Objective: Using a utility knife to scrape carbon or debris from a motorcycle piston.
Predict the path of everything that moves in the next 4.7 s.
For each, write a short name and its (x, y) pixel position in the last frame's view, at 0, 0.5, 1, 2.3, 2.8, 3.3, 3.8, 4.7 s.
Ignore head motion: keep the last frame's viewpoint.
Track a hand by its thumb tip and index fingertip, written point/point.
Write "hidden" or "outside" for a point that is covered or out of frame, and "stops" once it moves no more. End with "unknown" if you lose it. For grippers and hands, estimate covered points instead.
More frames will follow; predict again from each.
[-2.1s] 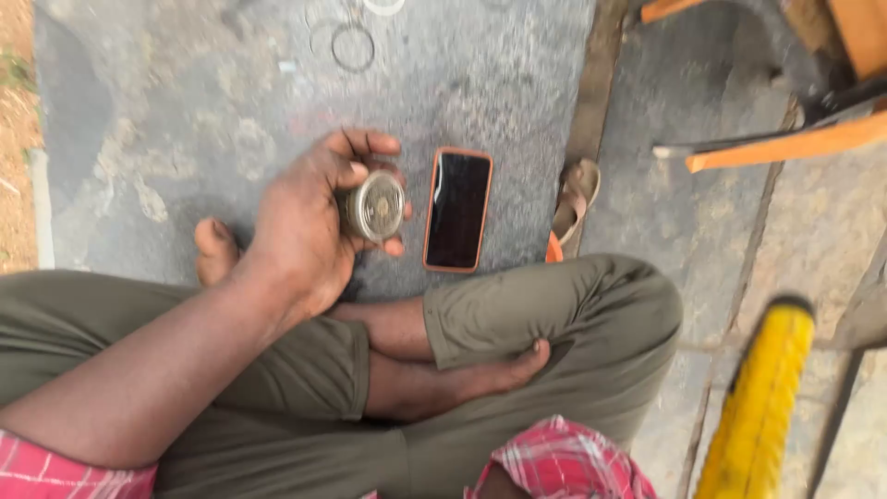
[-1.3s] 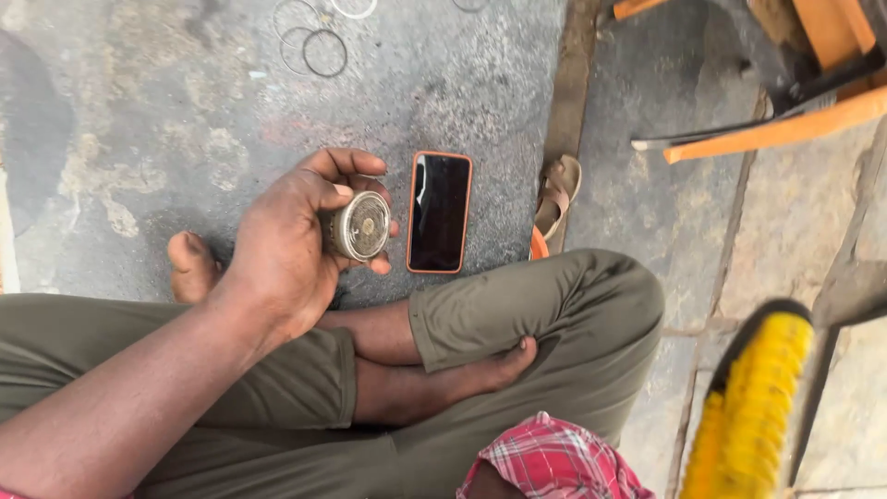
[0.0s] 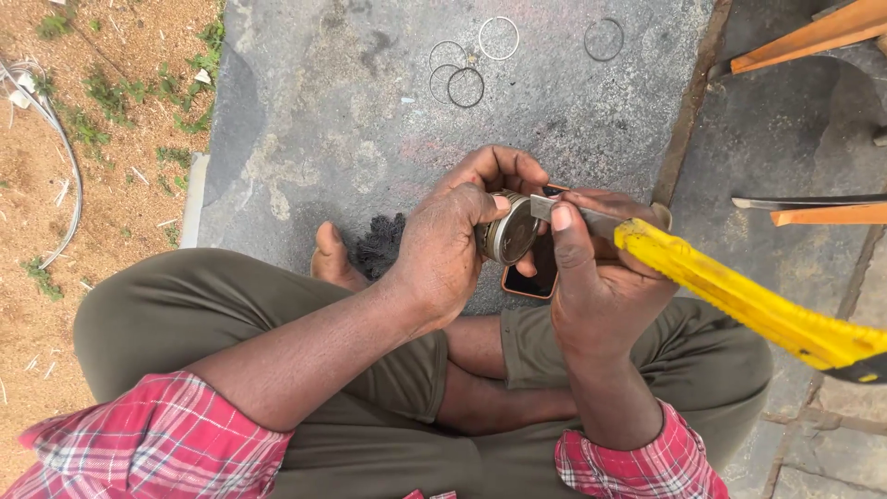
yellow utility knife: (721, 287) (712, 292) (704, 313) (696, 356) (683, 352) (693, 351) (691, 351) (686, 362)
left hand: (499, 202)/(539, 179) (493, 204)/(532, 182) (491, 202)/(527, 183) (507, 182)/(530, 199) stops
right hand: (562, 215)/(579, 206) (553, 218)/(572, 209) (542, 222)/(555, 222) (524, 238)/(548, 240) (517, 240)/(538, 246) (525, 235)/(548, 241) (528, 236)/(547, 238) (517, 244)/(537, 249)

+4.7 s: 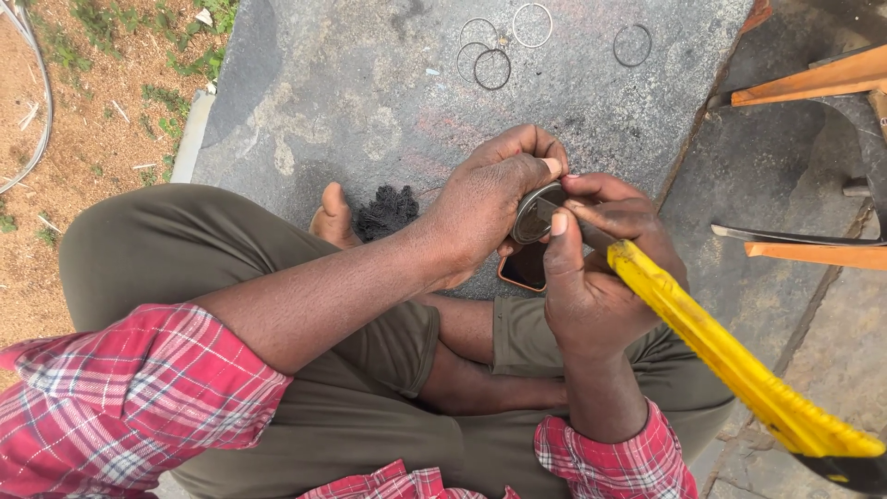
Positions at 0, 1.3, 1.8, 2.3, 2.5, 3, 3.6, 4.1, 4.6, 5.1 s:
yellow utility knife: (714, 341) (709, 345) (697, 345) (696, 348) (704, 343) (723, 329) (722, 316) (728, 292) (709, 279) (703, 284)
right hand: (558, 214)/(577, 223) (557, 211)/(576, 220) (547, 217)/(565, 223) (549, 216)/(570, 216) (551, 215)/(570, 223) (565, 211)/(587, 220) (550, 212)/(572, 221) (552, 208)/(578, 214) (544, 222)/(564, 225) (528, 241)/(542, 232)

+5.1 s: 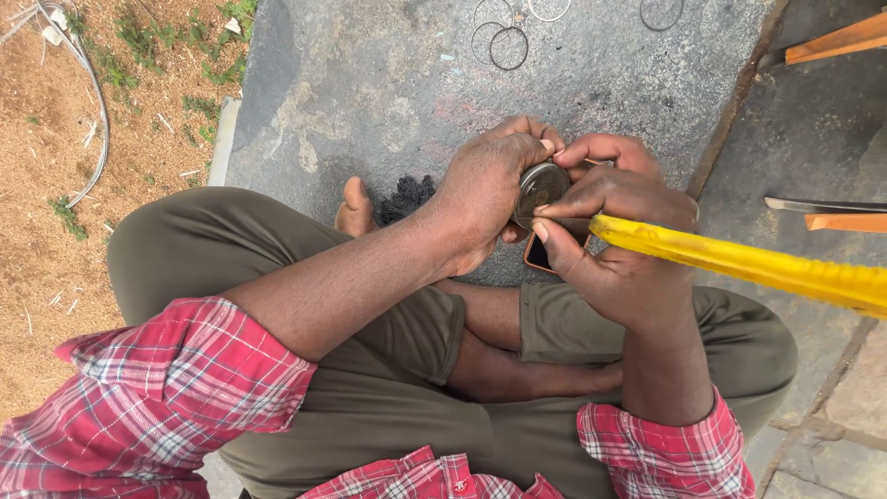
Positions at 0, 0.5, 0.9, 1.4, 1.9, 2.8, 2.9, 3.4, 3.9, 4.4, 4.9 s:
yellow utility knife: (721, 255) (732, 247) (730, 251) (738, 260) (735, 238) (726, 263) (730, 258) (723, 267) (735, 268) stops
left hand: (543, 141)/(565, 152) (544, 144)/(566, 157) (537, 138)/(560, 151) (539, 134)/(561, 144) (543, 146)/(563, 153) (541, 145)/(563, 155) (541, 145)/(563, 155) (534, 139)/(556, 147) (525, 141)/(564, 133) (530, 144)/(574, 141) (529, 142)/(569, 139)
right hand: (537, 223)/(551, 213) (550, 206)/(567, 204) (539, 224)/(556, 209) (554, 204)/(575, 206) (550, 218)/(566, 214) (548, 211)/(562, 201) (555, 203)/(572, 207) (537, 212)/(556, 209) (567, 201)/(595, 200) (564, 198)/(592, 203) (561, 192)/(595, 188)

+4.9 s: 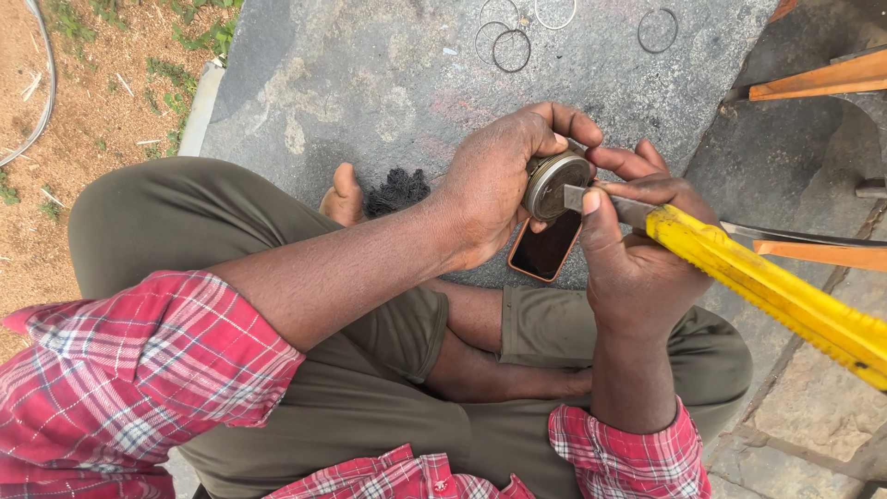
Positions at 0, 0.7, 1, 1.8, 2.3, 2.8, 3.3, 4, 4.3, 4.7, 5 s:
metal motorcycle piston: (557, 184) (557, 184) (559, 186) (558, 181) (557, 177) (552, 176) (544, 181) (537, 185) (531, 176) (528, 174) (528, 169)
yellow utility knife: (751, 280) (752, 294) (748, 303) (740, 286) (740, 280) (740, 292) (720, 300) (710, 303) (702, 314) (685, 326) (703, 310)
left hand: (552, 139)/(591, 141) (551, 137)/(588, 141) (553, 137)/(592, 144) (550, 137)/(593, 142) (548, 135)/(592, 142) (543, 136)/(592, 136) (550, 113)/(594, 141) (527, 67)/(570, 143) (515, 64)/(553, 141) (506, 54)/(546, 132) (501, 54)/(544, 127)
right hand: (583, 191)/(617, 190) (579, 194)/(603, 199) (598, 179)/(616, 186) (601, 171)/(618, 175) (607, 165)/(622, 176) (595, 174)/(613, 181) (573, 180)/(584, 172) (550, 196)/(568, 202) (560, 194)/(580, 196) (539, 210)/(555, 210) (552, 200)/(573, 197)

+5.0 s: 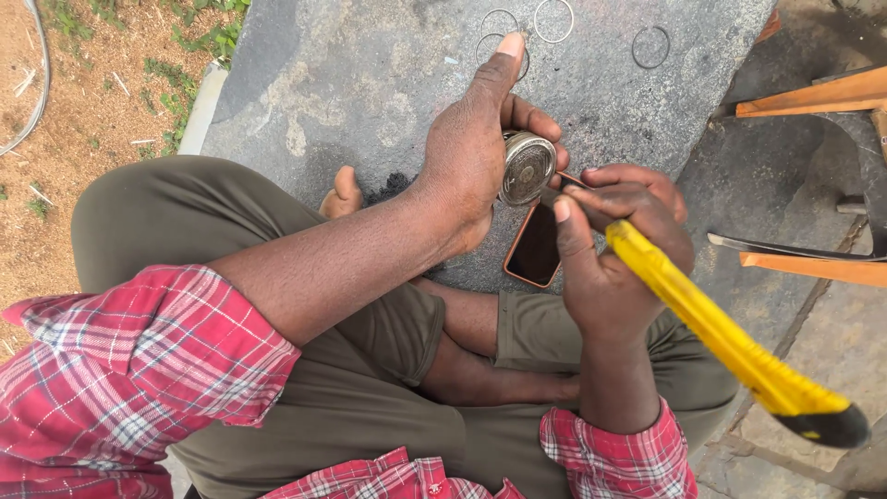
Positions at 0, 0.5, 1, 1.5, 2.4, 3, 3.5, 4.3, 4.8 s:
metal motorcycle piston: (527, 169) (527, 165) (525, 172) (525, 178) (527, 190) (535, 192) (538, 192) (546, 177) (554, 162)
yellow utility knife: (697, 312) (705, 300) (712, 290) (710, 289) (661, 328) (714, 282) (712, 286) (741, 294) (733, 312)
left hand: (504, 54)/(543, 129) (499, 52)/(544, 124) (509, 63)/(543, 138) (519, 71)/(545, 143) (531, 84)/(547, 160) (541, 94)/(557, 166) (543, 92)/(558, 170) (558, 116)/(577, 159) (558, 101)/(575, 149)
right hand: (550, 200)/(571, 198) (559, 199)/(573, 202) (560, 193)/(577, 193) (564, 186)/(583, 180) (532, 199)/(553, 200) (587, 179)/(603, 180) (585, 180)/(600, 181) (630, 169)/(636, 155) (631, 198)/(647, 155)

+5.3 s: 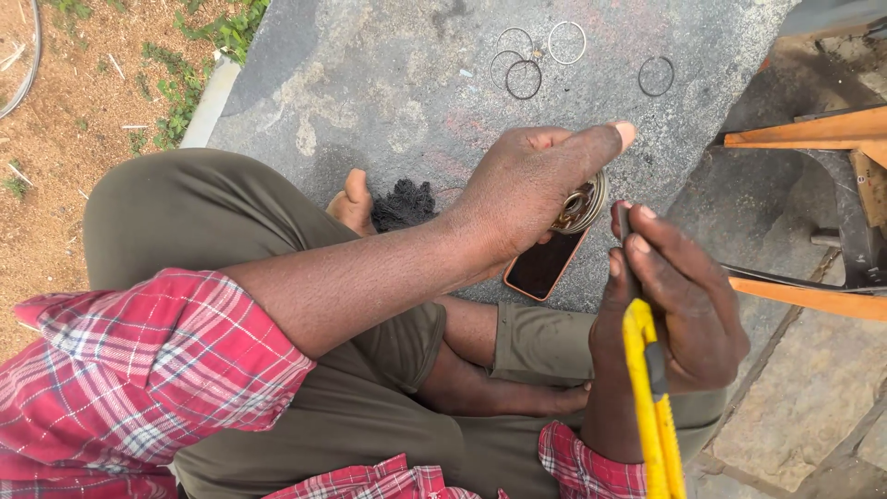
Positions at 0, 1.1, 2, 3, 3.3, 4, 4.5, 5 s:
yellow utility knife: (646, 381) (568, 372) (576, 378) (568, 369) (571, 374) (576, 380) (570, 380) (583, 377)
left hand: (620, 134)/(579, 191) (599, 124)/(575, 186) (608, 129)/(564, 195) (599, 130)/(568, 192) (602, 132)/(561, 194) (607, 138)/(558, 199) (597, 129)/(578, 191) (593, 129)/(592, 186)
right hand: (615, 244)/(629, 248) (553, 259)/(576, 254) (558, 264)/(581, 262) (563, 258)/(586, 252) (560, 258)/(582, 253) (561, 262)/(587, 254) (552, 263)/(579, 255) (567, 253)/(588, 256)

